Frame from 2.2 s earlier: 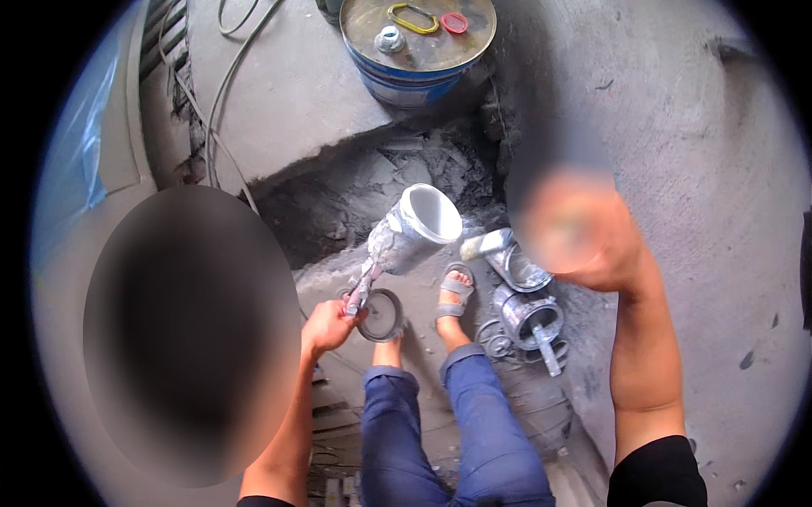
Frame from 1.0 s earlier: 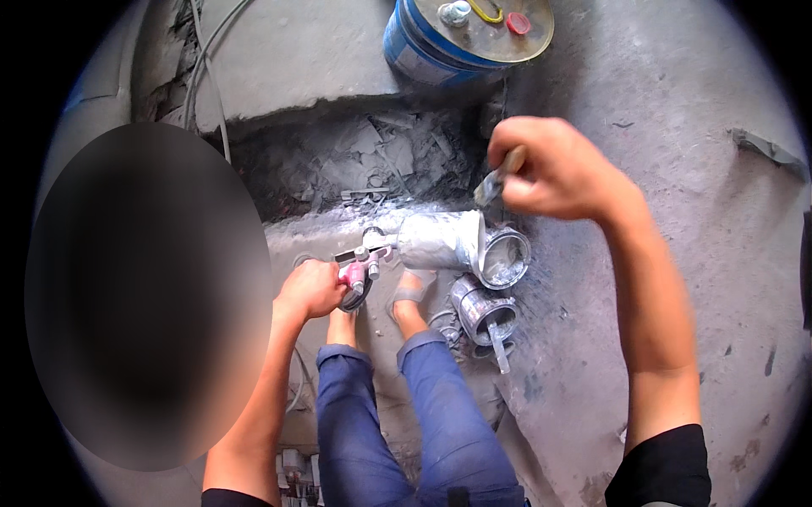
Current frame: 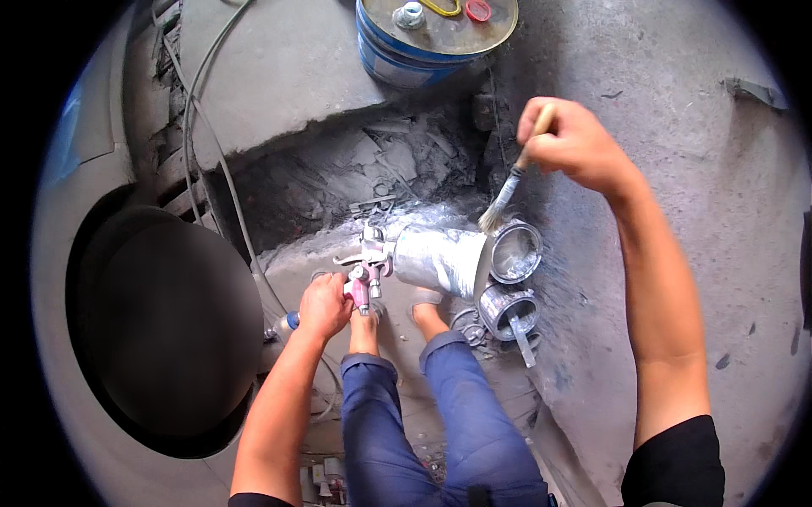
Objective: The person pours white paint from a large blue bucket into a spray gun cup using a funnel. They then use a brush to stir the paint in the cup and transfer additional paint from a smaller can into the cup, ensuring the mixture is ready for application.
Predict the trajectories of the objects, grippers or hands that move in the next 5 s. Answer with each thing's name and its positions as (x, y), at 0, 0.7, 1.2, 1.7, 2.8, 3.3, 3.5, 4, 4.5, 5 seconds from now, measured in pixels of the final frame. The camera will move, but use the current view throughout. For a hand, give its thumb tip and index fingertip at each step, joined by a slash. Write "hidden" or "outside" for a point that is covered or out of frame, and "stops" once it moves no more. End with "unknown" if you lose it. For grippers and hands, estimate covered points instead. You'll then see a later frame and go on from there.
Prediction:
spray gun with white cup: (421, 260) (392, 275) (393, 286) (372, 291) (356, 260) (360, 255) (365, 257) (396, 257) (386, 258) (377, 248)
wooden-handled paintbrush: (516, 171) (529, 188) (528, 189) (502, 210) (497, 209) (492, 201) (523, 191) (538, 213) (466, 279) (507, 233)
round spray cup lid: hidden hidden hidden hidden (365, 334) (367, 353) (368, 356) (376, 319) (358, 296) hidden
left hand: (344, 297)/(342, 284) (329, 297)/(327, 291) (329, 296)/(328, 285) (322, 300)/(322, 286) (339, 325)/(331, 328) (345, 338)/(347, 326) (347, 339)/(351, 321) (354, 322)/(346, 324) (335, 303)/(330, 302) (327, 294)/(324, 290)
right hand: (529, 152)/(529, 150) (551, 156)/(545, 157) (537, 172)/(540, 173) (513, 185)/(512, 187) (532, 184)/(521, 185) (530, 180)/(520, 182) (557, 176)/(553, 178) (565, 208)/(563, 205) (479, 286)/(477, 271) (533, 257)/(531, 239)

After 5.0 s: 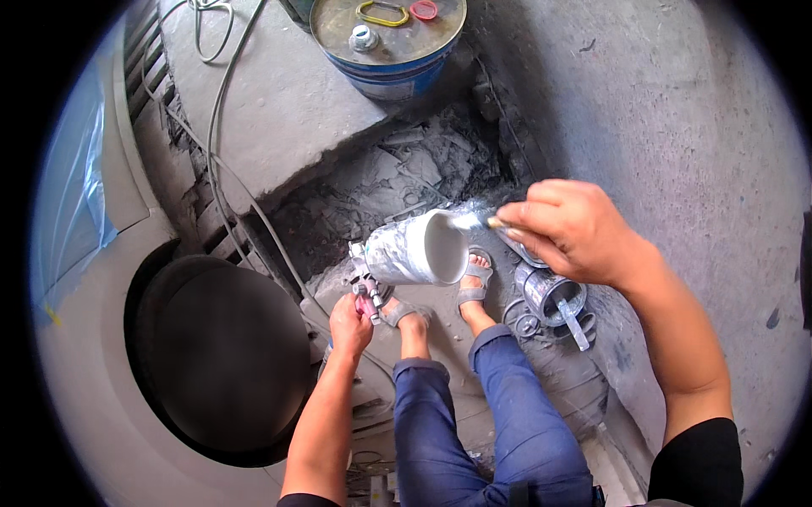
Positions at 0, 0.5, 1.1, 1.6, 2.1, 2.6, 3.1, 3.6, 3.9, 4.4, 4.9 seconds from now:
spray gun with white cup: (403, 256) (404, 267) (387, 254) (332, 228) (350, 197) (378, 185) (370, 207) (363, 267) (357, 291) (364, 291) (373, 284)
wooden-handled paintbrush: (485, 222) (478, 262) (515, 145) (455, 256) (489, 254) (491, 288) (496, 284) (503, 252) (501, 238) stops
round spray cup lid: hidden hidden (385, 296) (413, 289) (459, 277) (460, 297) (464, 296) (465, 263) (458, 254) stops
left hand: (363, 306)/(360, 304) (362, 307)/(359, 307) (370, 300)/(361, 308) (381, 298)/(380, 306) (374, 271)/(367, 259) (381, 256)/(376, 236) (375, 279)/(368, 264) (360, 317)/(355, 314) (349, 342)/(348, 339) (354, 356)/(351, 352) (358, 352)/(357, 345)
right hand: (519, 240)/(510, 222) (515, 277)/(511, 262) (560, 163)/(545, 160) (455, 282)/(450, 271) (482, 280)/(483, 270) (479, 306)/(480, 297) (483, 302)/(485, 293) (490, 271)/(489, 261) (484, 260)/(485, 250) stops

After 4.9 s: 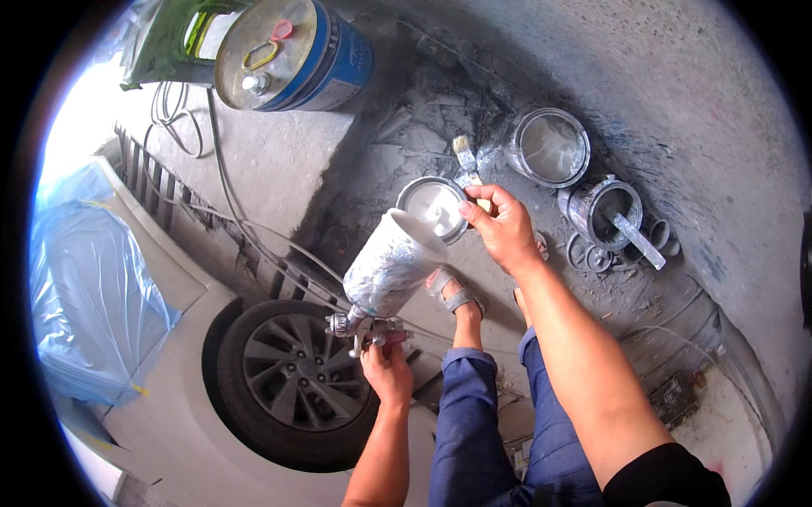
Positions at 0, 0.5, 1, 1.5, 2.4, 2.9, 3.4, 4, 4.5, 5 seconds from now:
spray gun with white cup: (387, 273) (384, 274) (324, 216) (306, 214) (342, 169) (338, 167) (342, 164) (341, 163) (342, 161) (350, 160)
wooden-handled paintbrush: (472, 174) (476, 178) (469, 200) (508, 198) (455, 245) (495, 247) (480, 233) (480, 236) (478, 236) (486, 236)
round spray cup lid: (433, 208) (435, 212) (428, 235) (422, 245) (439, 224) (443, 227) (450, 227) stops
left hand: (393, 342)/(390, 336) (400, 329)/(397, 327) (398, 273)/(402, 271) (391, 269)/(393, 274) (415, 241)/(412, 246) (414, 238)/(412, 245) (420, 238)/(416, 245) stops
right hand: (461, 206)/(464, 196) (467, 206)/(468, 198) (461, 230)/(463, 219) (514, 221)/(508, 205) (446, 250)/(457, 241) (485, 246)/(498, 241) (484, 227)/(494, 225) (481, 231)/(495, 229) (478, 235)/(488, 231) (485, 235)/(495, 233)

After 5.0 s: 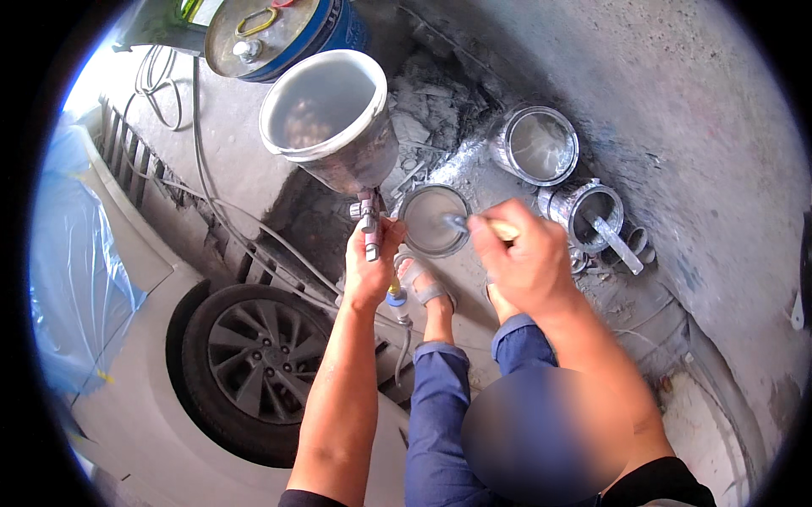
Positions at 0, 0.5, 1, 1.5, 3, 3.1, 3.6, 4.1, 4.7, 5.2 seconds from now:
spray gun with white cup: (336, 137) (341, 138) (356, 138) (361, 133) (346, 135) (338, 140) (361, 134) (306, 151) (294, 160) (293, 161)
wooden-handled paintbrush: (478, 226) (488, 222) (475, 246) (464, 223) (459, 244) (481, 242) (474, 212) (447, 257) (465, 243) (445, 246)
round spray cup lid: (435, 221) (438, 223) (441, 227) (441, 232) (440, 226) (437, 225) (439, 230) (427, 234) (415, 220) (418, 226)
left hand: (402, 227)/(397, 232) (405, 230)/(400, 232) (411, 231)/(405, 234) (410, 230)/(402, 235) (406, 227)/(403, 229) (403, 230)/(398, 230) (408, 228)/(402, 234) (391, 232)/(389, 243) (381, 233)/(378, 239) (378, 233)/(377, 244)
right hand: (477, 224)/(487, 224) (487, 221)/(496, 220) (475, 239)/(489, 238) (460, 234)/(477, 230) (461, 245)/(470, 237) (487, 236)/(498, 235) (466, 219)/(476, 209) (458, 276)/(451, 257) (469, 230)/(480, 234) (453, 256)/(448, 239)

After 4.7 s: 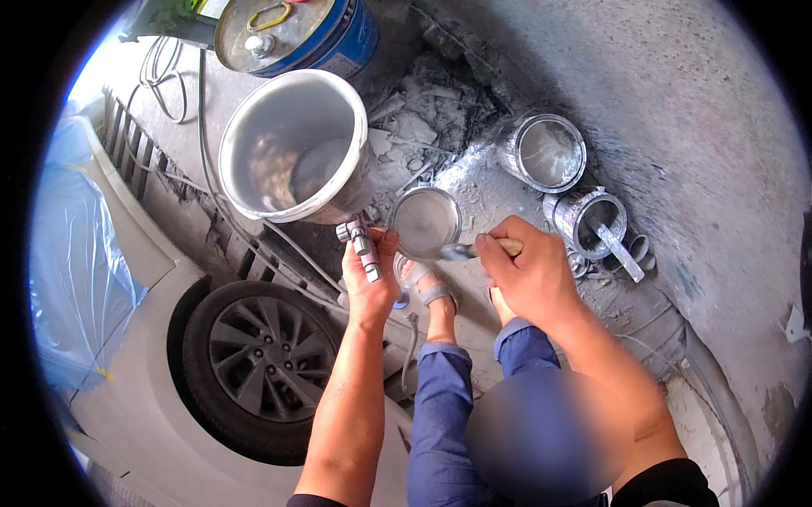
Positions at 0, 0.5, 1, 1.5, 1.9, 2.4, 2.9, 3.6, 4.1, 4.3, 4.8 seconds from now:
spray gun with white cup: (304, 160) (304, 161) (293, 168) (297, 168) (315, 158) (309, 172) (272, 187) (290, 200) (376, 216) (352, 215) (327, 204)
wooden-handled paintbrush: (477, 250) (458, 252) (453, 253) (458, 250) (432, 245) (464, 255) (494, 136) (455, 232) (574, 176) (611, 159) (602, 150)
round spray cup lid: (425, 223) (427, 229) (426, 227) (424, 219) (419, 226) (414, 227) (390, 227) (422, 253) (561, 216) (571, 177) (578, 165)
left hand: (391, 236)/(387, 241) (388, 235)/(386, 246) (389, 237)/(387, 245) (388, 237)/(386, 242) (388, 240)/(387, 245) (385, 240)/(384, 247) (360, 246)/(359, 252) (381, 262)/(383, 273) (418, 282)/(418, 276) (400, 277)/(401, 272) (379, 264)/(364, 256)
right hand: (482, 238)/(492, 241) (466, 262)/(461, 245) (463, 258)/(463, 249) (465, 244)/(467, 249) (435, 256)/(435, 241) (469, 254)/(478, 256) (542, 138)/(529, 139) (461, 264)/(463, 246) (584, 230)/(590, 222) (576, 180)/(593, 167) (573, 184)/(581, 169)

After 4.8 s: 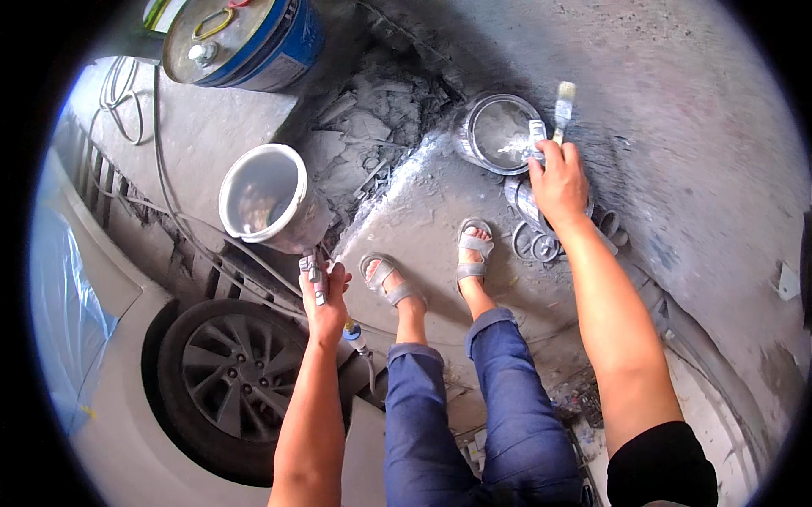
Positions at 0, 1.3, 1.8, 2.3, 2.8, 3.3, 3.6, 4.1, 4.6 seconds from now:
spray gun with white cup: (279, 210) (364, 256) (421, 184) (417, 174) (298, 220) (220, 215) (187, 259) (202, 258) (238, 231)
wooden-handled paintbrush: (561, 124) (552, 152) (612, 198) (610, 185) (539, 187) (352, 242) (318, 198) (463, 87) outside
round spray cup lid: (537, 142) (527, 171) (574, 199) (573, 190) (493, 192) (311, 254) (271, 269) (278, 263) (291, 235)
left hand: (338, 268)/(323, 260) (369, 284)/(360, 278) (404, 261)/(394, 256) (405, 261)/(396, 258) (357, 290)/(356, 292) (299, 294)/(297, 293) (265, 305)/(263, 311) (266, 290)/(265, 298) (283, 265)/(282, 272)
right hand: (533, 162)/(540, 146) (528, 197)/(536, 182) (570, 220)/(587, 213) (566, 210)/(585, 202) (513, 209)/(525, 201) (341, 273)/(358, 249) (332, 212)/(333, 192) (461, 96)/(468, 104) outside/(379, 2)

